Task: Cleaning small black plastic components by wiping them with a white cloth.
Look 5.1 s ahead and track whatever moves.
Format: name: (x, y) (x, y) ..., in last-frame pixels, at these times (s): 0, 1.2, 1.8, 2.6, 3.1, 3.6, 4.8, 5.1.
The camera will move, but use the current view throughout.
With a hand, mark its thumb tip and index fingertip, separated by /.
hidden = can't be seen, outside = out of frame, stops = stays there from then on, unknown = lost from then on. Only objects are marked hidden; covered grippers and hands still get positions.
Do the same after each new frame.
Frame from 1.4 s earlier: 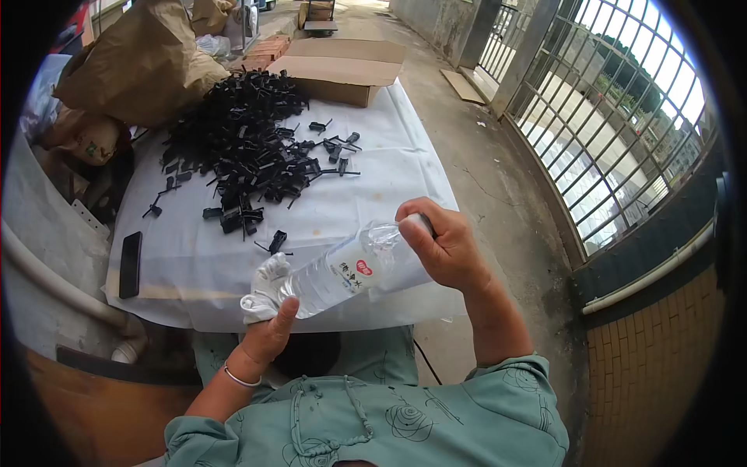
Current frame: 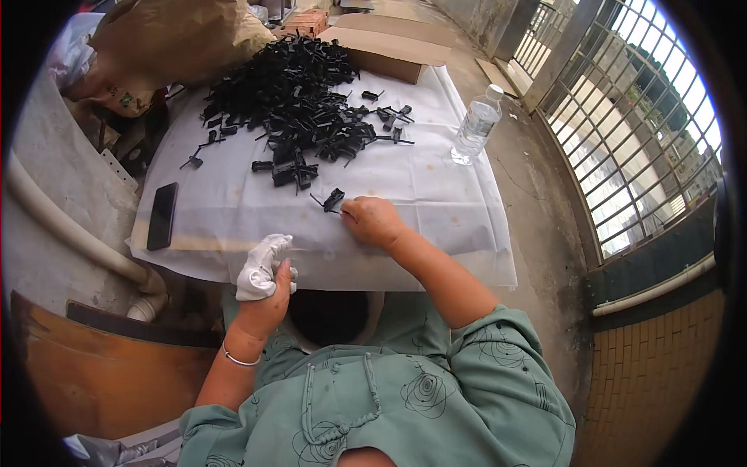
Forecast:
black plastic clip: (333, 201) (319, 232) (307, 215) (311, 232) hidden hidden hidden hidden
bunch of black plastic clips: (315, 131) (315, 131) (315, 131) (315, 131) (318, 133) (335, 170) (348, 181) (348, 181)
left hand: (288, 262)/(284, 241) (314, 250)/(310, 227) (309, 232)/(302, 212) (313, 250)/(315, 229) (289, 116)/(279, 105) (341, 142)/(340, 128) (322, 214)/(324, 197) (333, 268)/(335, 242)
right hand: (343, 217)/(346, 210) (322, 242)/(327, 253) (325, 242)/(328, 245) (312, 243)/(322, 255) (324, 252)/(336, 256) (333, 258)/(345, 260) (365, 224)/(365, 217) (362, 244)/(365, 251)

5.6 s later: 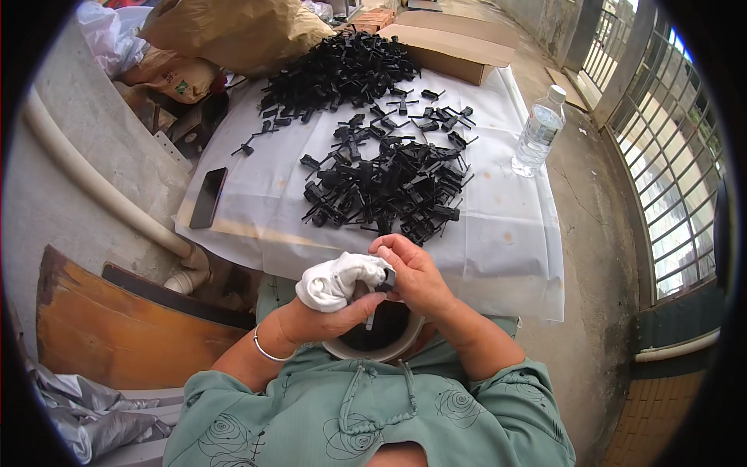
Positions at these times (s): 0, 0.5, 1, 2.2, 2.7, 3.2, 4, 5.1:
black plastic clip: (385, 279) (376, 263) (364, 266) (359, 269) hidden hidden hidden hidden
black plastic clip: hidden hidden hidden hidden (388, 227) (364, 249) (353, 246) hidden
left hand: (378, 297)/(380, 273) (377, 275)/(381, 255) (370, 273)/(370, 252) (361, 277)/(366, 259) (362, 262)/(374, 259) (360, 251)/(360, 237) (359, 259)/(355, 239) (363, 267)/(364, 251)
right hand: (378, 256)/(372, 250) (381, 250)/(391, 248) (372, 262)/(375, 273) (371, 261)/(382, 269) (399, 218)/(402, 230) (362, 275)/(375, 265) (374, 268)/(375, 269) (397, 243)/(406, 241)

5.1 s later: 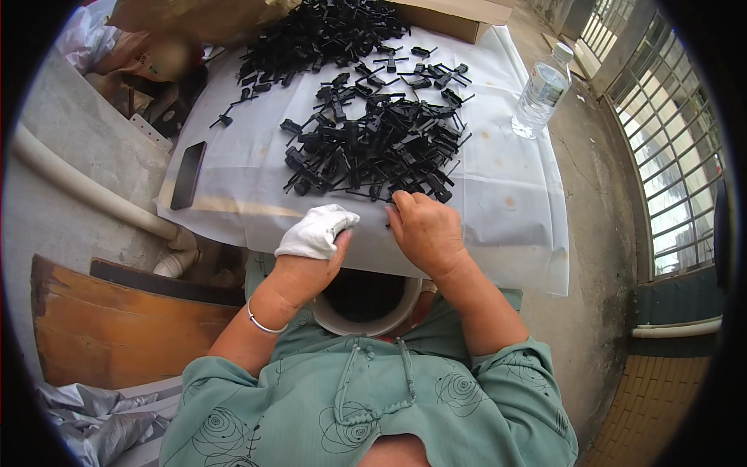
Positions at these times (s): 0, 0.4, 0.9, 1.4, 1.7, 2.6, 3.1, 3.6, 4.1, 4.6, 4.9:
black plastic clip: hidden hidden (389, 220) (377, 226) (374, 241) (365, 233) (348, 219) (350, 232) hidden hidden hidden
left hand: (353, 237)/(354, 220) (356, 240)/(357, 230) (352, 239)/(362, 230) (369, 235)/(372, 217) (371, 244)/(376, 224) (365, 241)/(369, 220) (350, 230)/(349, 202) (359, 246)/(366, 226) (356, 253)/(364, 224) (369, 235)/(375, 228) (357, 233)/(361, 221)
right hand: (390, 211)/(399, 207) (438, 196)/(451, 190) (403, 227)/(400, 207) (369, 247)/(382, 230) (373, 232)/(388, 228) (369, 235)/(370, 250) (374, 242)/(374, 238) (368, 241)/(375, 239) (417, 199)/(422, 198) (425, 202)/(426, 193) (422, 210)/(420, 201)

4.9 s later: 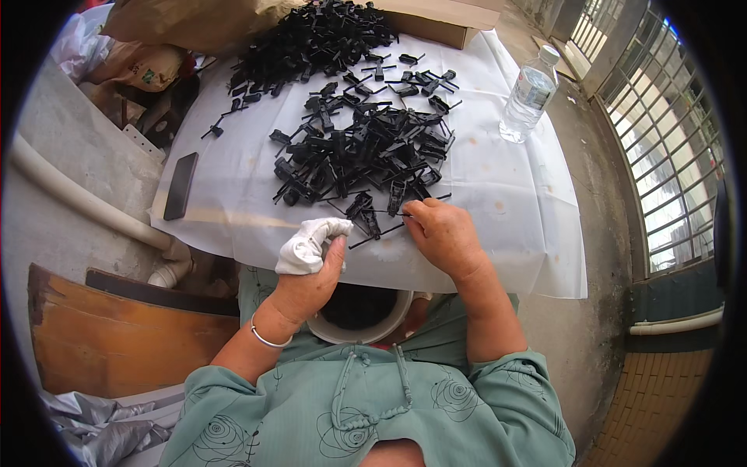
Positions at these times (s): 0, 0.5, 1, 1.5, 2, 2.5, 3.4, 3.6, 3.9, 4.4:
black plastic clip: (397, 196) (369, 209) (356, 223) (365, 236) (349, 238) (334, 230) (345, 262) (347, 274) hidden hidden
left hand: (345, 243)/(349, 230) (370, 207)/(364, 184) (349, 220)/(353, 201) (357, 255)/(362, 224) (350, 249)/(351, 217) (340, 245)/(346, 211) (346, 275)/(353, 253) (350, 281)/(358, 261) (349, 249)/(357, 234) (366, 218)/(367, 199)
right hand: (410, 217)/(408, 208) (388, 222)/(378, 214) (372, 244)/(371, 234) (367, 245)/(375, 249) (357, 240)/(364, 253) (366, 250)/(368, 240) (347, 265)/(355, 272) (366, 261)/(377, 261) (417, 223)/(427, 218) (411, 216)/(420, 218)

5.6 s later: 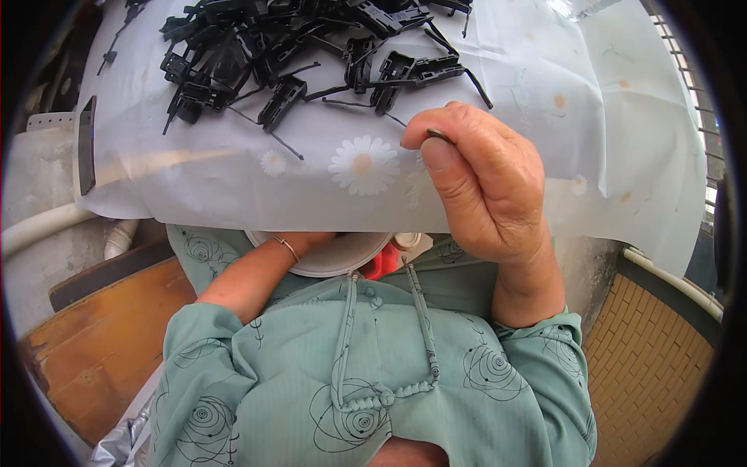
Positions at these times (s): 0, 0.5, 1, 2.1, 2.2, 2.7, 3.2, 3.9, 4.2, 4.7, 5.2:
black plastic clip: hidden (283, 287) (253, 230) (274, 222) (278, 223) (230, 218) (273, 230) hidden hidden hidden hidden
black plastic clip: (281, 103) (281, 103) (281, 103) (281, 103) (281, 103) (281, 103) (281, 103) (287, 108) (268, 175) (281, 196) (247, 184)
left hand: (347, 215)/(352, 204) (290, 270)/(269, 237) (279, 217)/(279, 181) (300, 218)/(287, 177) (292, 213)/(282, 177) (259, 210)/(254, 163) (290, 223)/(293, 181) (271, 202)/(262, 166) (283, 180)/(279, 144) (291, 206)/(284, 163) (263, 199)/(248, 146)
right hand: (422, 145)/(415, 135) (302, 256)/(298, 221) (296, 255)/(285, 224) (301, 190)/(322, 202) (294, 187)/(313, 200) (311, 211)/(308, 190) (298, 215)/(317, 215) (317, 146)/(336, 148) (302, 204)/(317, 202) (296, 193)/(317, 205) (320, 194)/(323, 179)

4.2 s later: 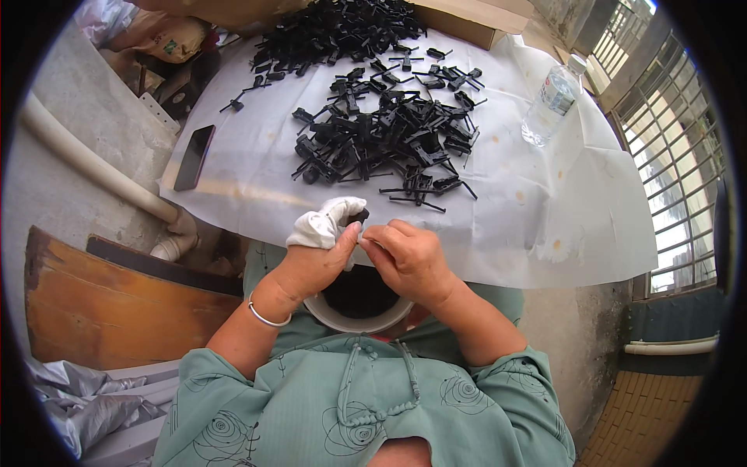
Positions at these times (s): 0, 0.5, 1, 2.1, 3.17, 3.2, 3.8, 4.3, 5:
black plastic clip: (418, 186) (418, 186) (418, 186) (418, 186) (369, 229) (371, 229) (351, 217) (359, 236) (363, 239)
left hand: (357, 229)/(358, 211) (361, 241)/(362, 218) (351, 229)/(348, 201) (358, 244)/(360, 219) (369, 243)/(373, 220) (369, 244)/(372, 220) (355, 227)/(355, 203) (360, 247)/(370, 217) (364, 253)/(373, 229)
right hand: (366, 243)/(375, 243) (367, 233)/(373, 248) (376, 242)/(378, 237) (433, 215)/(444, 221) (381, 232)/(389, 241) (380, 233)/(388, 242) (380, 245)/(380, 234) (376, 249)/(379, 236) (368, 245)/(376, 251)

